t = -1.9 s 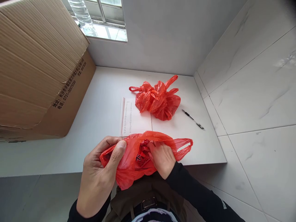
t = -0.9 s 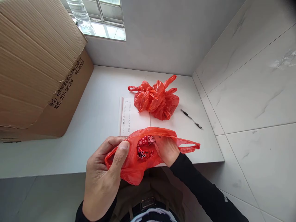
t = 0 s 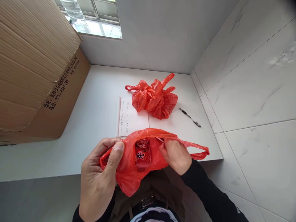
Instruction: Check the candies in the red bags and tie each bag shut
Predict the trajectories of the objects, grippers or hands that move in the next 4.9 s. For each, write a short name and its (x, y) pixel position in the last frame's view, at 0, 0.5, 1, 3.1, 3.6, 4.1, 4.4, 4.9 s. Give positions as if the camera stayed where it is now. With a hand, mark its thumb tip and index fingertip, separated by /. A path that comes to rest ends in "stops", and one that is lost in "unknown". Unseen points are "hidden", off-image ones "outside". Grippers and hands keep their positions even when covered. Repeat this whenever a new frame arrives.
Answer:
red plastic bag of candies: (141, 159) (142, 158) (141, 160) (111, 167) (135, 152) (140, 169) (143, 167) (144, 151)
red candy packets: (143, 152) (144, 151) (145, 157) hidden hidden hidden hidden hidden
left hand: (124, 143)/(123, 150) (117, 144)/(116, 149) (104, 161)/(103, 148) unknown
right hand: (165, 145)/(162, 146) (159, 154)/(152, 149) (195, 148)/(194, 133) (122, 198)/(113, 172) (143, 187)/(138, 166) (143, 158)/(136, 151) (152, 152)/(147, 152) (172, 137)/(167, 139)

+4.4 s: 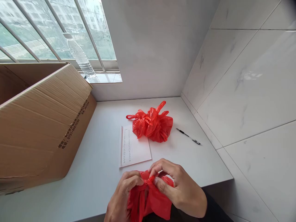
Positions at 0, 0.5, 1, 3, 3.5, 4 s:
red plastic bag of candies: (149, 197) (150, 181) (149, 183) hidden hidden hidden
large open cardboard box: (43, 125) (43, 125) (43, 125) (43, 125) outside outside
left hand: (138, 189)/(144, 186) (125, 195)/(121, 203) (146, 185)/(146, 167) unknown
right hand: (155, 180)/(151, 181) (173, 162)/(170, 165) (155, 183)/(147, 165) (60, 197)/(46, 171) outside unknown

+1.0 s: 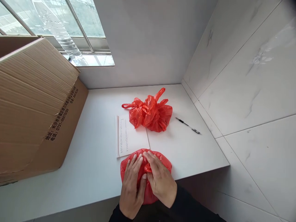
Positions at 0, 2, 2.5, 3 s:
large open cardboard box: (37, 108) (37, 108) outside hidden
right hand: (152, 172)/(143, 156) (31, 204)/outside unknown

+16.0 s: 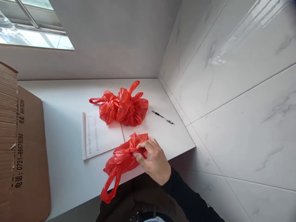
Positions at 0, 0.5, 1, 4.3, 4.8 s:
red plastic bag of candies: (126, 157) (128, 155) (128, 157) (106, 182) (80, 211)
right hand: (136, 153)/(137, 152) (142, 148)/(141, 155) (142, 151)/(139, 151) unknown

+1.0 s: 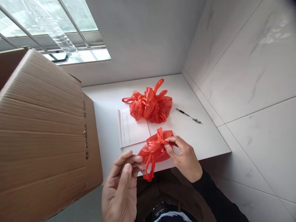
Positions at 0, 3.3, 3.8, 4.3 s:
red plastic bag of candies: (155, 149) (141, 165) (123, 181) (126, 184)
left hand: (128, 167)/(129, 155) (135, 166)/(151, 163) (151, 170)/(151, 176) (149, 187)/(146, 181)

